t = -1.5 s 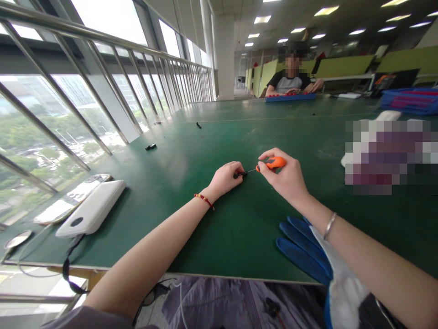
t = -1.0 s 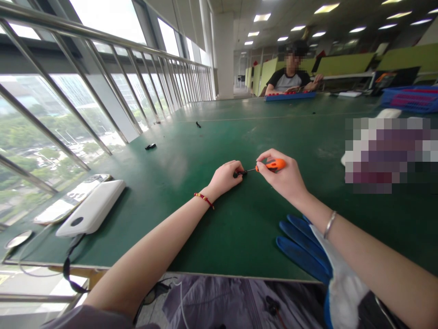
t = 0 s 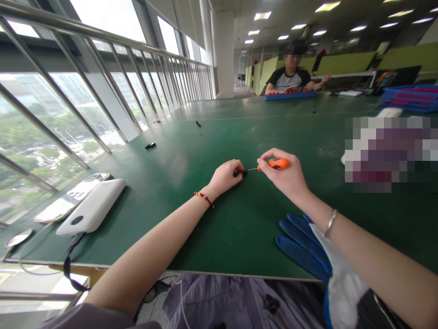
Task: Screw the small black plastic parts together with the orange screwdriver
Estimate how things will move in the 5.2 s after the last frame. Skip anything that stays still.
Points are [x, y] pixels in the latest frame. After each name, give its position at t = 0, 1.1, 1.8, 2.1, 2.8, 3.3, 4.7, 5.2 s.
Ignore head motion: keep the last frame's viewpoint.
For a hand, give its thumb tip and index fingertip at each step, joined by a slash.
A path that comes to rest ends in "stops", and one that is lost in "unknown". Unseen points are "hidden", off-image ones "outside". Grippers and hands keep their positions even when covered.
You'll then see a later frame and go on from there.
orange and black screwdriver: [272, 165] [269, 162] [269, 168] [270, 167] [268, 168] [265, 172] [268, 169] [268, 169]
right hand: [259, 162]/[262, 161] [260, 164]/[260, 161] [257, 166]/[258, 169] [257, 166]/[258, 169] [257, 168]/[257, 168] [256, 172]/[254, 172] [257, 169]/[257, 170] [257, 168]/[257, 170]

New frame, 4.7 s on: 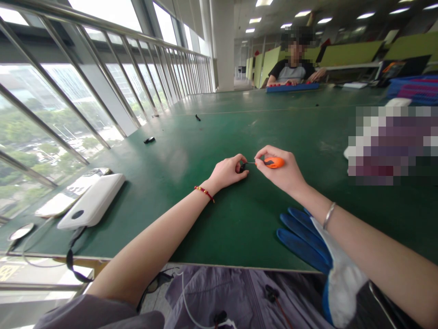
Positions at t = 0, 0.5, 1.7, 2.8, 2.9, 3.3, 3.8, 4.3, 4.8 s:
orange and black screwdriver: [269, 163] [269, 163] [270, 163] [273, 161] [281, 156] [353, 125] [315, 142] [277, 159] [274, 161]
left hand: [245, 173]/[246, 166] [241, 169]/[244, 166] stops
right hand: [258, 162]/[258, 164] [258, 162]/[257, 163] [257, 162]/[258, 164] [261, 158]/[262, 163] [271, 149]/[272, 155] [341, 121]/[341, 125] unknown

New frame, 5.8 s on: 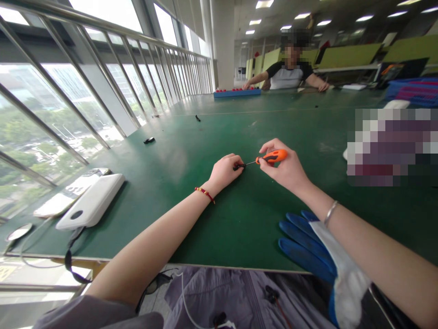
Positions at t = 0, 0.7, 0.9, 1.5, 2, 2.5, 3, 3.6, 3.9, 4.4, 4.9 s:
orange and black screwdriver: [270, 158] [269, 165] [266, 166] [271, 164] [271, 165] [268, 161] [270, 152] [267, 158] [269, 158] [269, 158] [266, 154]
small black plastic part: [239, 165] [239, 166] [239, 166] [239, 166] [239, 167] [239, 166] [238, 159] stops
left hand: [241, 168]/[242, 168] [241, 168]/[241, 168] [241, 168]/[241, 168] [240, 168]/[242, 167] [240, 169]/[242, 168] [241, 167]/[242, 168] [239, 161]/[241, 162] stops
right hand: [261, 162]/[262, 157] [256, 166]/[258, 167] [255, 167]/[256, 169] [258, 163]/[260, 167] [258, 163]/[260, 167] [252, 160]/[257, 165] [259, 147]/[261, 155] [257, 157]/[258, 159] [258, 156]/[259, 158] [259, 157]/[260, 155] [260, 158]/[263, 151]

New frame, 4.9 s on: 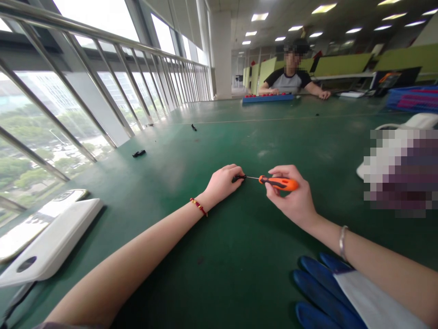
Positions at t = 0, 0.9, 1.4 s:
orange and black screwdriver: [274, 182] [252, 155] [254, 151]
right hand: [267, 186]/[270, 178] [243, 154]/[249, 154] [245, 147]/[253, 153]

